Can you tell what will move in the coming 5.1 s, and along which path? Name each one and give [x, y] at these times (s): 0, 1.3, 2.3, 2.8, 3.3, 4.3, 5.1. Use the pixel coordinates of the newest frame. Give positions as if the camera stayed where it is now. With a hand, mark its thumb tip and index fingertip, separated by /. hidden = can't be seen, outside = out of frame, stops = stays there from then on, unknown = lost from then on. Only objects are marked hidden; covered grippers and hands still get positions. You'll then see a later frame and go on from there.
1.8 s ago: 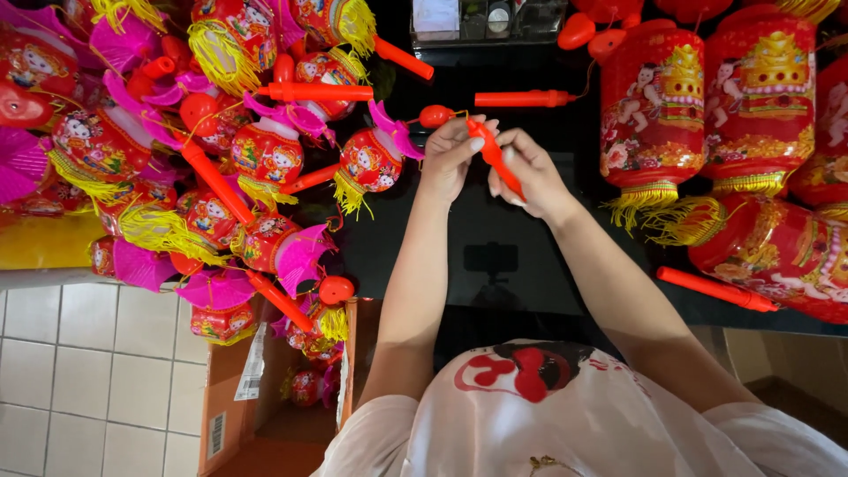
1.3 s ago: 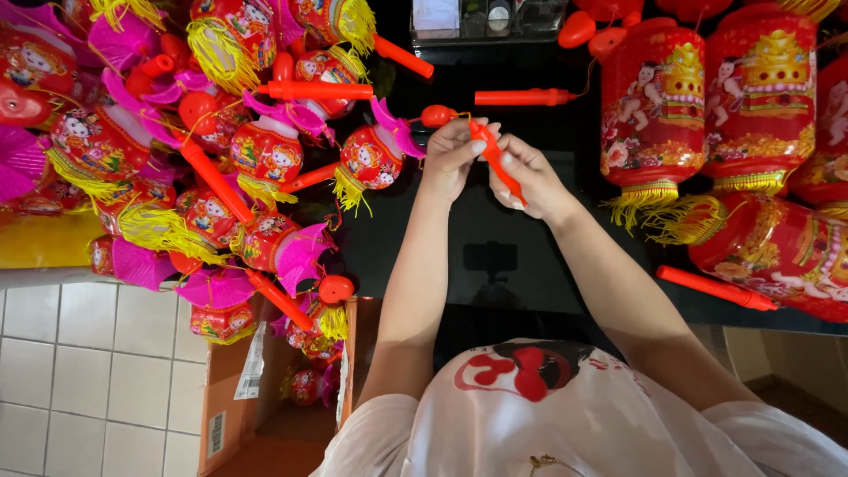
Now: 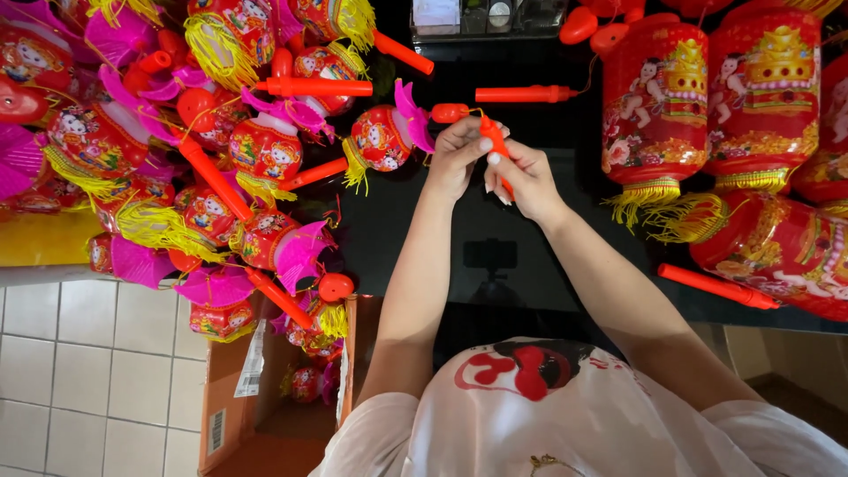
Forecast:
small red lantern with pink top and yellow tassel: [384, 138] [428, 219] [534, 115] [448, 157] [448, 171] [461, 181] [464, 176]
red plastic lantern handle: [497, 151] [513, 241] [553, 233] [581, 194] [537, 171] [544, 161] [536, 145]
left hand: [494, 140]/[497, 121] [476, 260]/[419, 193] [509, 138]/[554, 70] [458, 171]/[438, 128] [422, 174]/[439, 154] [442, 177]/[462, 162] [438, 165]/[462, 147]
right hand: [492, 156]/[483, 162] [517, 198]/[515, 194] [539, 241]/[561, 223] [583, 190]/[554, 164] [552, 154]/[511, 155] [556, 144]/[525, 149] [548, 128]/[515, 122]

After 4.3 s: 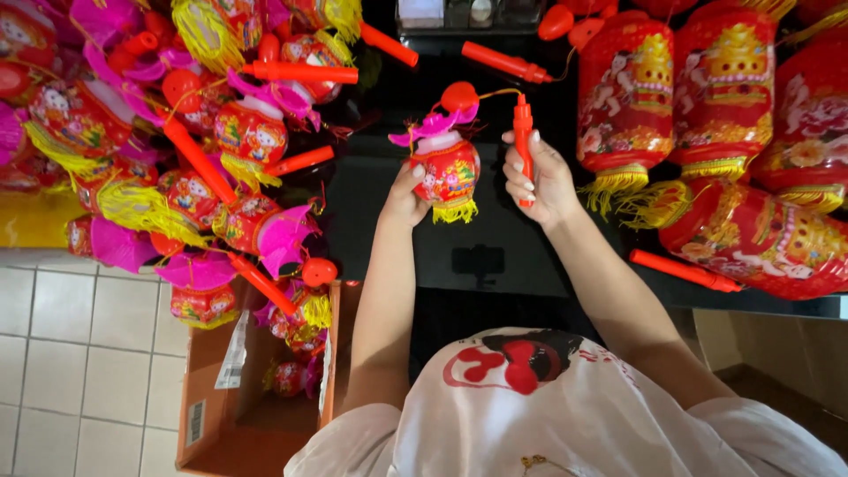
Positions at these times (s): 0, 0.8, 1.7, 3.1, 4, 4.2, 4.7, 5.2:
small red lantern with pink top and yellow tassel: [444, 167] [446, 165] [468, 174] [442, 195] [456, 199] [470, 219] [487, 254] [420, 190]
red plastic lantern handle: [523, 148] [517, 135] [513, 152] [514, 196] [520, 203] [535, 209] [535, 223] [524, 187]
left hand: [425, 163]/[445, 149] [422, 151]/[445, 135] [471, 211]/[467, 167] [420, 238]/[461, 188] [416, 204]/[472, 190] [459, 264]/[474, 204] [457, 280]/[484, 227] [391, 179]/[420, 179]
right hand: [534, 131]/[505, 137] [527, 118]/[496, 113] [513, 165]/[507, 141] [533, 184]/[507, 171] [535, 187]/[507, 178] [536, 230]/[531, 198] [546, 257]/[525, 243] [526, 169]/[508, 161]

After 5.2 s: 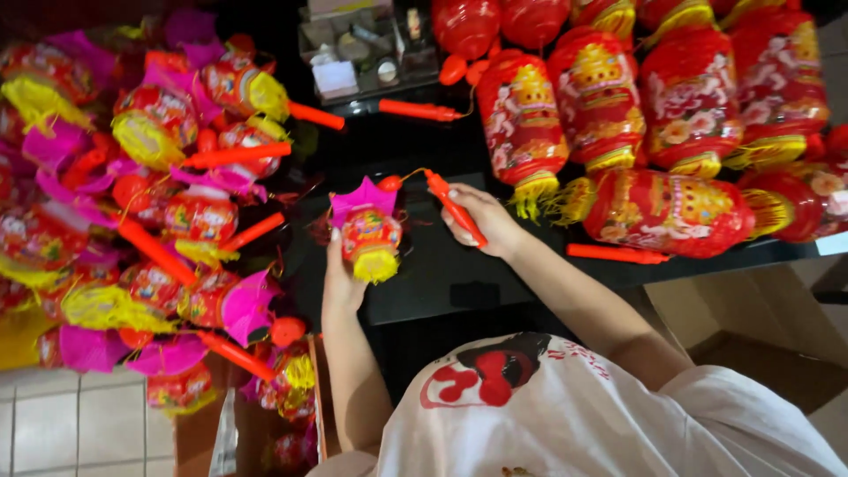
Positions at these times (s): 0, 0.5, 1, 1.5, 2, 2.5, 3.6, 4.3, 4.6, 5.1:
small red lantern with pink top and yellow tassel: [370, 232] [319, 190] stops
red plastic lantern handle: [456, 208] [452, 209] [460, 197] [433, 183] [435, 177] [434, 182] [437, 176] [436, 179] stops
left hand: [336, 227]/[365, 221] [398, 275]/[396, 262] [443, 173]/[453, 159] [403, 171]/[403, 154] [408, 167]/[405, 153] [405, 169]/[402, 154] [404, 164]/[402, 150] stops
right hand: [452, 193]/[437, 189] [446, 197]/[433, 198] [454, 182]/[446, 185] [451, 185]/[443, 196] [455, 185]/[453, 193] [454, 194]/[455, 199] [455, 191]/[453, 178] [458, 190]/[465, 164] [451, 189]/[454, 173] [459, 192]/[453, 186]

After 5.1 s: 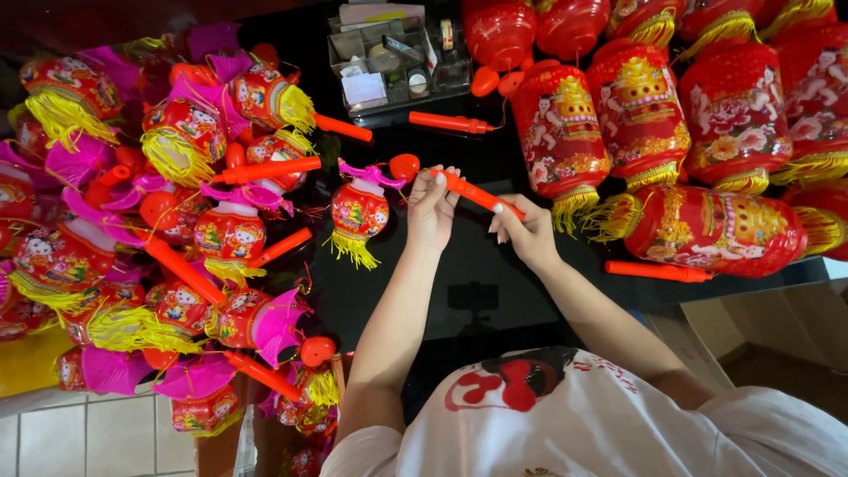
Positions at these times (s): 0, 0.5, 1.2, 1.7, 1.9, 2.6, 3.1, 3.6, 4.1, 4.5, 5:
red plastic lantern handle: [478, 196] [460, 219] [410, 227] [464, 147] [447, 185] [453, 189] [468, 182] [471, 180] [438, 193] stops
blue battery: hidden [437, 191] [431, 198] [427, 201] [427, 197] [433, 188] [456, 172] stops
blue battery: hidden hidden hidden [435, 201] [436, 198] [440, 187] [447, 183] [455, 179] [463, 176] stops
left hand: [440, 176]/[439, 170] [419, 168]/[426, 167] [420, 171]/[428, 166] [421, 166]/[429, 163] [422, 165]/[427, 164] [414, 167]/[417, 167] [390, 161]/[397, 166] [406, 162]/[403, 161] [406, 167]/[407, 158] stops
right hand: [498, 207]/[490, 201] [465, 234]/[462, 228] [404, 233]/[407, 225] [458, 140]/[451, 138] [435, 189]/[444, 168] [443, 208]/[440, 194] [459, 190]/[465, 171] [455, 185]/[465, 169] [446, 209]/[440, 205] [448, 204]/[447, 204] [440, 210]/[444, 206]

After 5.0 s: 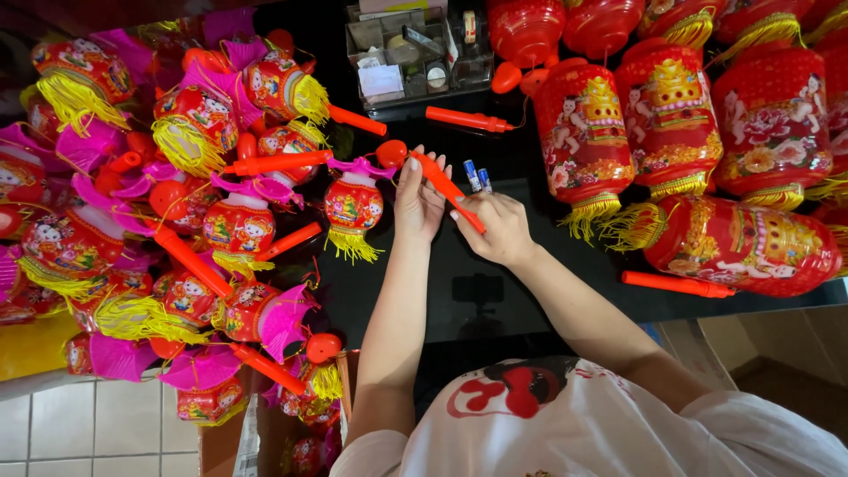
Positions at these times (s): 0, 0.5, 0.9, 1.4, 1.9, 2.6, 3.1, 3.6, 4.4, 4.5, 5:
right hand: [456, 210]/[461, 207] [463, 204]/[464, 189] [464, 203]/[464, 187] [472, 189]/[467, 182] [476, 188]/[467, 184] [468, 198]/[468, 178] [465, 199]/[470, 187] [466, 202]/[472, 188] [466, 203]/[474, 193] stops

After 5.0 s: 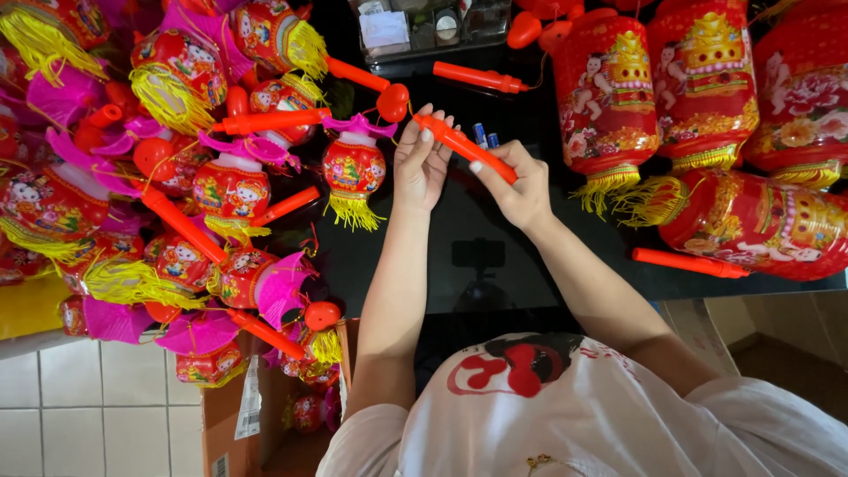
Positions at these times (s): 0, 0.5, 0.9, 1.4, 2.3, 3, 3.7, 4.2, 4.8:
small red lantern with pink top and yellow tassel: [354, 164] [354, 164] [354, 164] [354, 164] [354, 164] [354, 164] [371, 155] [486, 230] [459, 247]
red plastic lantern handle: [466, 148] [465, 148] [467, 147] [463, 145] [464, 147] [464, 149] [458, 144] [559, 185] [514, 218]
left hand: [428, 133]/[427, 108] [429, 132]/[428, 106] [429, 132]/[427, 106] [427, 130]/[426, 106] [426, 131]/[427, 107] [435, 134]/[433, 109] [406, 189]/[442, 141] [495, 311]/[425, 205] [453, 285]/[438, 249]
right hand: [476, 165]/[485, 162] [477, 162]/[481, 160] [477, 161]/[486, 162] [485, 159]/[498, 156] [476, 166]/[482, 153] [469, 170]/[483, 148] [483, 163]/[481, 149] [582, 205]/[542, 188] [522, 239]/[500, 232]

